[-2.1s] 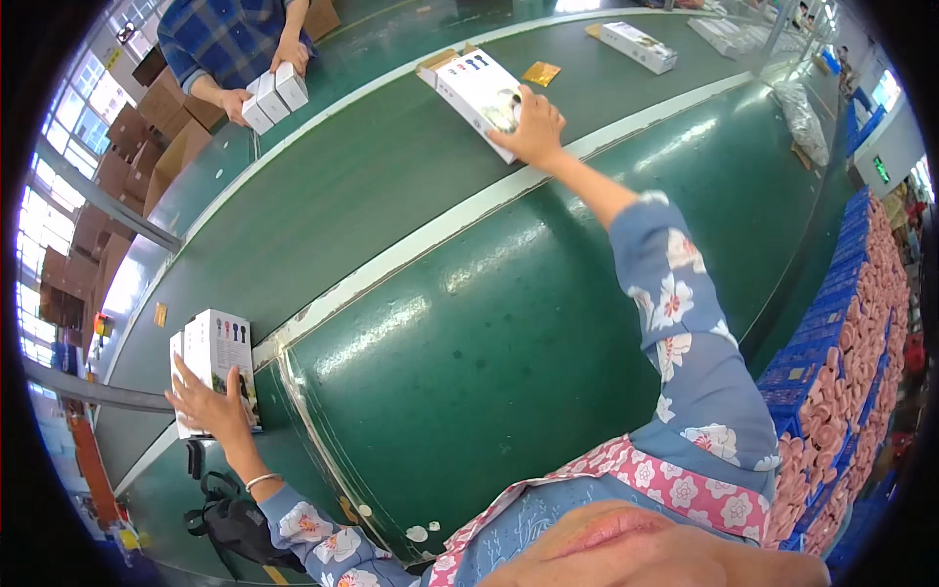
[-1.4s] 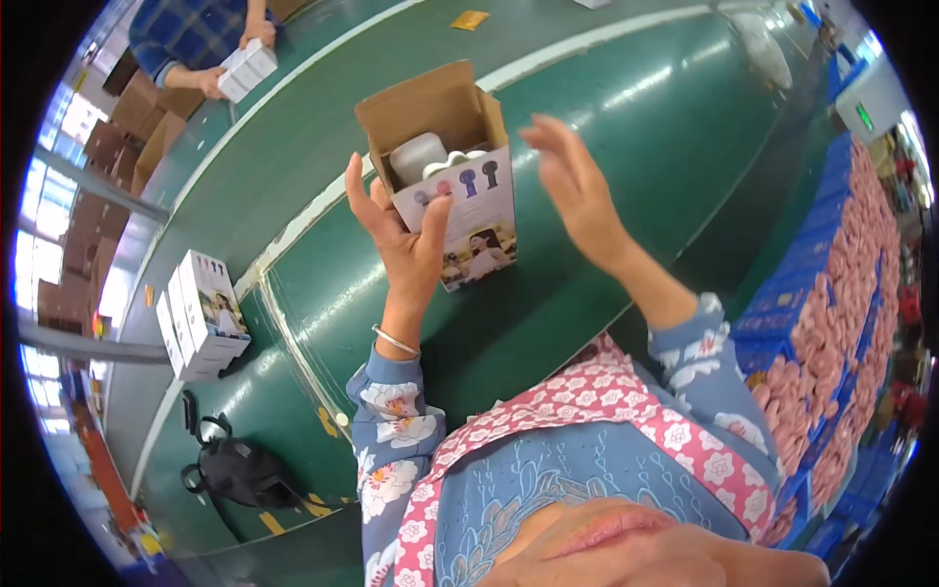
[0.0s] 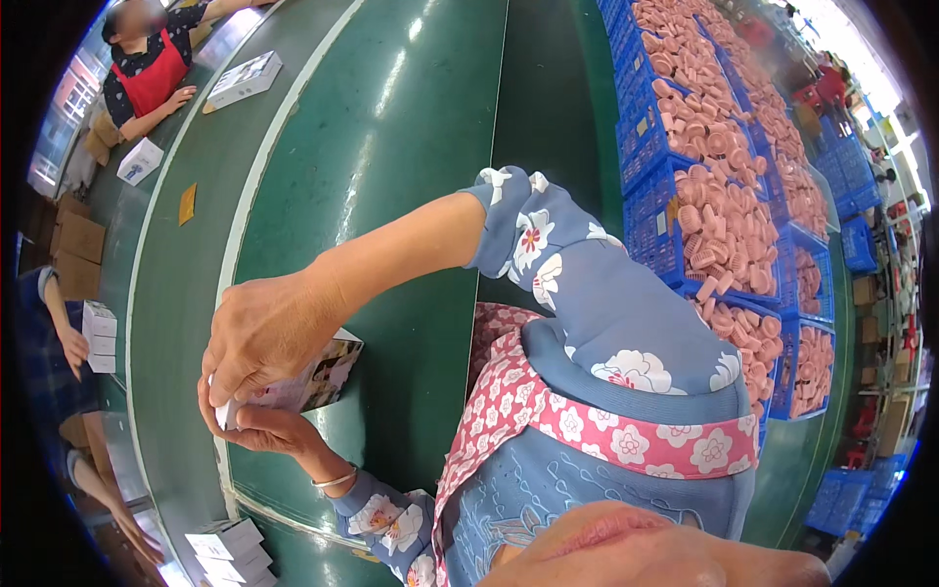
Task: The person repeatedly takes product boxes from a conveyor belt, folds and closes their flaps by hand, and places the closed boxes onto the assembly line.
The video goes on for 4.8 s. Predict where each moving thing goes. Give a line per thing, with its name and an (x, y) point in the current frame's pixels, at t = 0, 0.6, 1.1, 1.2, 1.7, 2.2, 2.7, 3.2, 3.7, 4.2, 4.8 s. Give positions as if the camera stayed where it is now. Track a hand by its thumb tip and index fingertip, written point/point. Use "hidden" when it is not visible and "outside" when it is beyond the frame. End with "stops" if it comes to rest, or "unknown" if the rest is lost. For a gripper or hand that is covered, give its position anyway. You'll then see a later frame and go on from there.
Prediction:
white printed product box: (298, 374) (293, 368) (279, 391) (273, 400) (265, 378) (262, 372) (264, 379) (261, 388) (266, 390) (270, 389) (297, 362)
left hand: (230, 418)/(201, 385) (225, 410)/(200, 379) (248, 405)/(212, 378) (248, 415)/(210, 386) (238, 398)/(209, 366) (228, 404)/(208, 363) (236, 399)/(210, 367) (246, 418)/(202, 371) (282, 388)/(235, 394) (259, 406)/(227, 411) (235, 398)/(249, 392)
right hand: (243, 406)/(230, 409) (234, 391)/(225, 395) (255, 380)/(228, 389) (249, 383)/(227, 391) (288, 371)/(216, 370) (267, 337)/(264, 325) (265, 355)/(243, 349) (287, 374)/(259, 371) (278, 373)/(245, 379) (261, 410)/(249, 399) (260, 393)/(259, 376)

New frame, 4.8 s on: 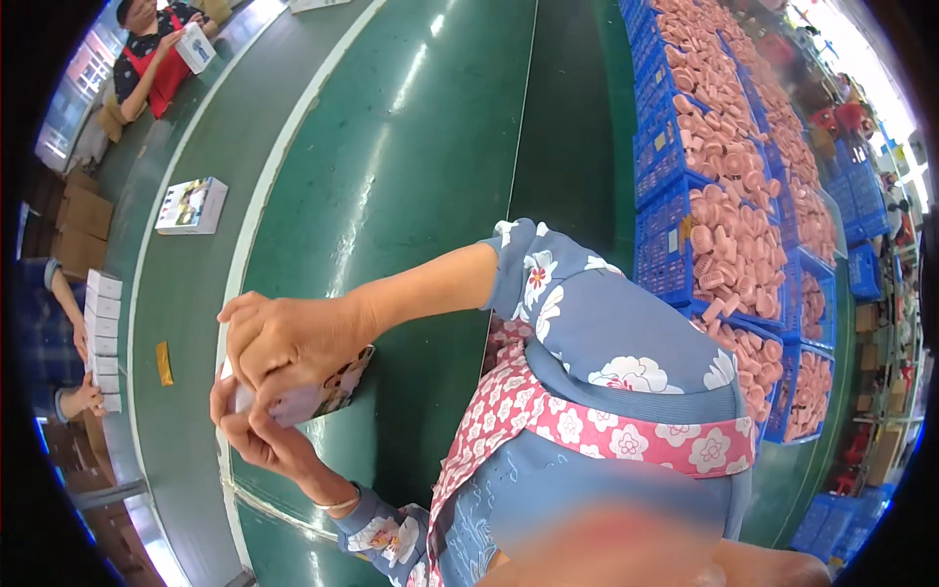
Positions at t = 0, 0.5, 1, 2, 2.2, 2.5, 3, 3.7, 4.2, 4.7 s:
white printed product box: (304, 382) (280, 356) (239, 574) (228, 550) (228, 550) (228, 550) (228, 550) (228, 550) hidden hidden
white printed product box: (191, 205) (191, 205) (151, 253) (233, 368) (275, 388) (289, 407) (294, 426) (313, 429) (330, 423) (332, 417)
left hand: (243, 416)/(254, 408) (317, 378)/(255, 371) (239, 565)/outside (241, 396)/(174, 433) (296, 415)/(234, 430) (277, 439)/(231, 434) (304, 468)/(214, 442) (249, 491)/(210, 441) (258, 488)/(215, 440) (236, 480)/(204, 423)
right hand: (269, 413)/(267, 396) (301, 376)/(274, 333) (175, 289)/(154, 223) (325, 411)/(268, 349) (300, 342)/(271, 310) (256, 399)/(219, 407) (291, 453)/(253, 457) (272, 467)/(260, 469) (289, 482)/(264, 466) (274, 466)/(260, 440)

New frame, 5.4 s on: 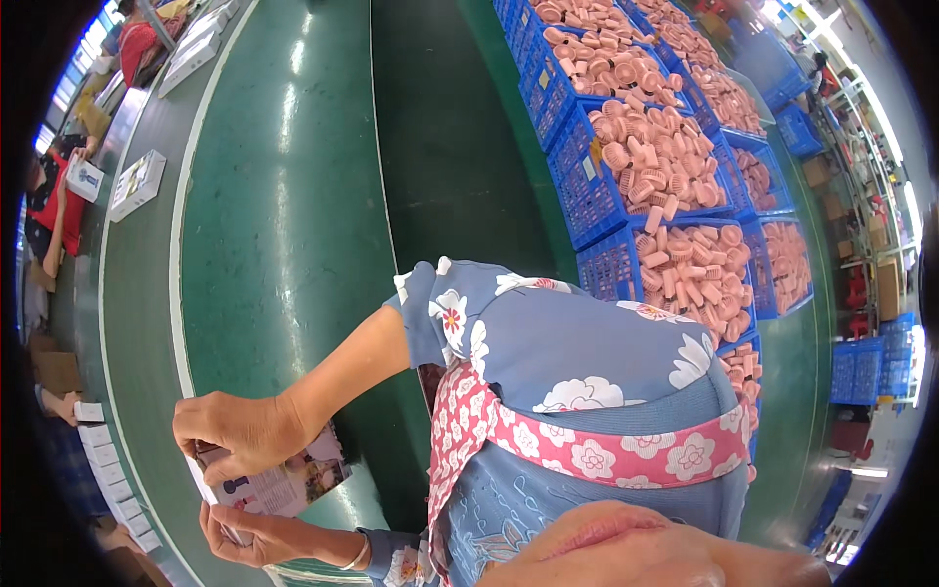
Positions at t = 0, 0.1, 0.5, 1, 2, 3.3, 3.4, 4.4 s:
white printed product box: (274, 473) (275, 475) (272, 473) (275, 469) (269, 456) (253, 468) (241, 470) outside
left hand: (209, 507)/(208, 508) (212, 507)/(211, 509) (215, 500)/(214, 500) (219, 499)/(215, 497) (217, 471)/(206, 473) (232, 472)/(209, 473) (235, 467)/(197, 471) outside
right hand: (218, 481)/(201, 454) (222, 483)/(206, 459) (222, 476)/(204, 454) (211, 470)/(203, 446) (220, 470)/(202, 455) (260, 469)/(212, 425) (258, 465)/(205, 421) (326, 456)/(296, 464)

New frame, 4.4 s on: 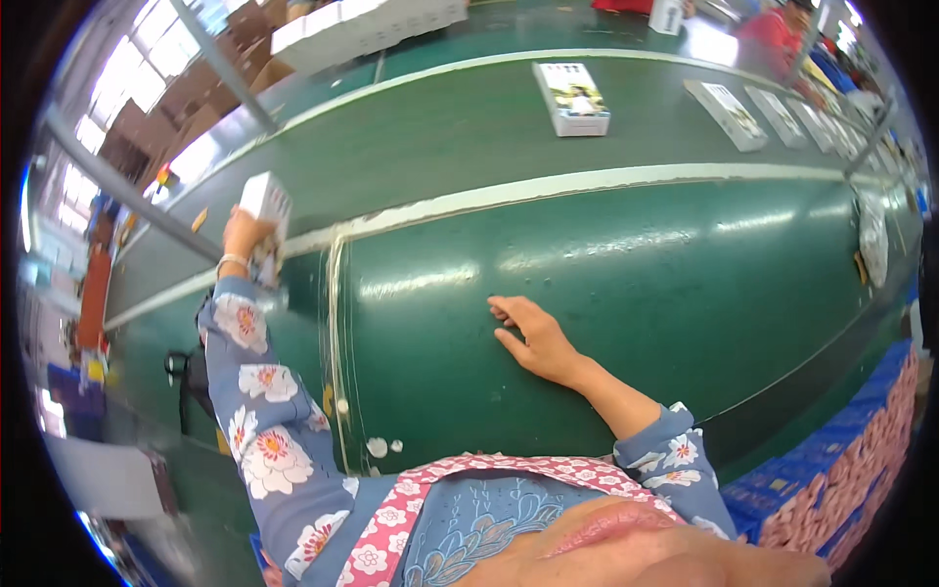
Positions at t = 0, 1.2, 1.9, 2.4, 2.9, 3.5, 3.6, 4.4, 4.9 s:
white printed product box: (264, 223) (272, 240) stops
white printed product box: (571, 98) (563, 118) (603, 334) (618, 348) (650, 371) (609, 346) (605, 340) (583, 317) (492, 220)
left hand: (288, 217)/(257, 204) (520, 202)/(420, 113) (562, 292)/(540, 226) (585, 326)/(576, 255) (626, 337)/(580, 229) (572, 276)/(579, 211) (565, 261)/(575, 208) (567, 272)/(572, 249) (481, 253)/(454, 226)
right hand: (510, 330)/(503, 296) (557, 219)/(636, 154) (621, 287)/(611, 247) (628, 320)/(625, 256) (680, 335)/(662, 271) (590, 291)/(571, 264) (592, 283)/(571, 261) (585, 288)/(576, 274) (616, 257)/(640, 220)

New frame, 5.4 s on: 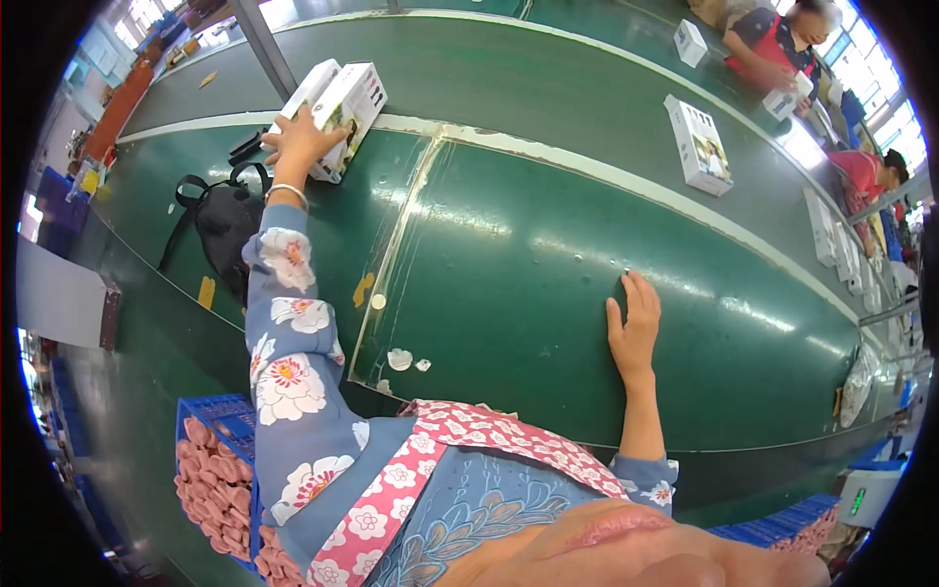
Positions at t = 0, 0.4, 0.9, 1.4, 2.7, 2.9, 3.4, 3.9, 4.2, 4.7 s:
white printed product box: (305, 100) (325, 82) (374, 59) (372, 62) hidden hidden hidden hidden hidden hidden
white printed product box: (346, 117) (350, 101) (401, 80) (393, 81) hidden hidden hidden hidden hidden hidden
white printed product box: (700, 145) (700, 145) (700, 145) (673, 145) (584, 416) (577, 434) (583, 444) (579, 474) (587, 485) (587, 494)
left hand: (343, 134)/(307, 103) (343, 114)/(311, 85) (389, 94)/(358, 66) (371, 87)/(343, 51) (589, 476)/(580, 435) (572, 482)/(560, 436) (588, 468)/(592, 392) (576, 506)/(606, 452) (589, 478)/(619, 430) (576, 501)/(608, 435)

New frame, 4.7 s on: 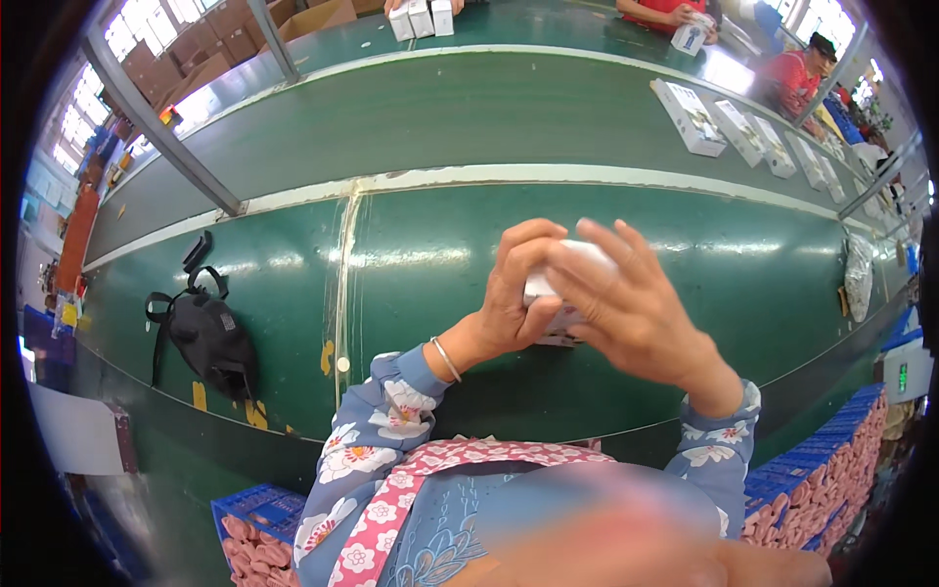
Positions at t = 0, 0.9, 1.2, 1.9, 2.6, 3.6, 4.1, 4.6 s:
white printed product box: (565, 291) (312, 171) (308, 174) (354, 129) (321, 153) hidden hidden hidden
white printed product box: (690, 117) (690, 117) (690, 117) (604, 122) (715, 229) hidden hidden hidden
left hand: (562, 306)/(556, 246) (323, 190)/(289, 176) (315, 182)/(283, 162) (344, 111)/(314, 92) (590, 248)/(529, 142) (628, 471)/(621, 428) (631, 465)/(608, 371) (620, 474)/(630, 393)
right hand: (574, 329)/(557, 282) (577, 309)/(583, 275) (577, 314)/(581, 286) (597, 162)/(651, 123) (638, 256)/(713, 229) (679, 421)/(669, 373) (630, 481)/(629, 444) (653, 473)/(642, 445)

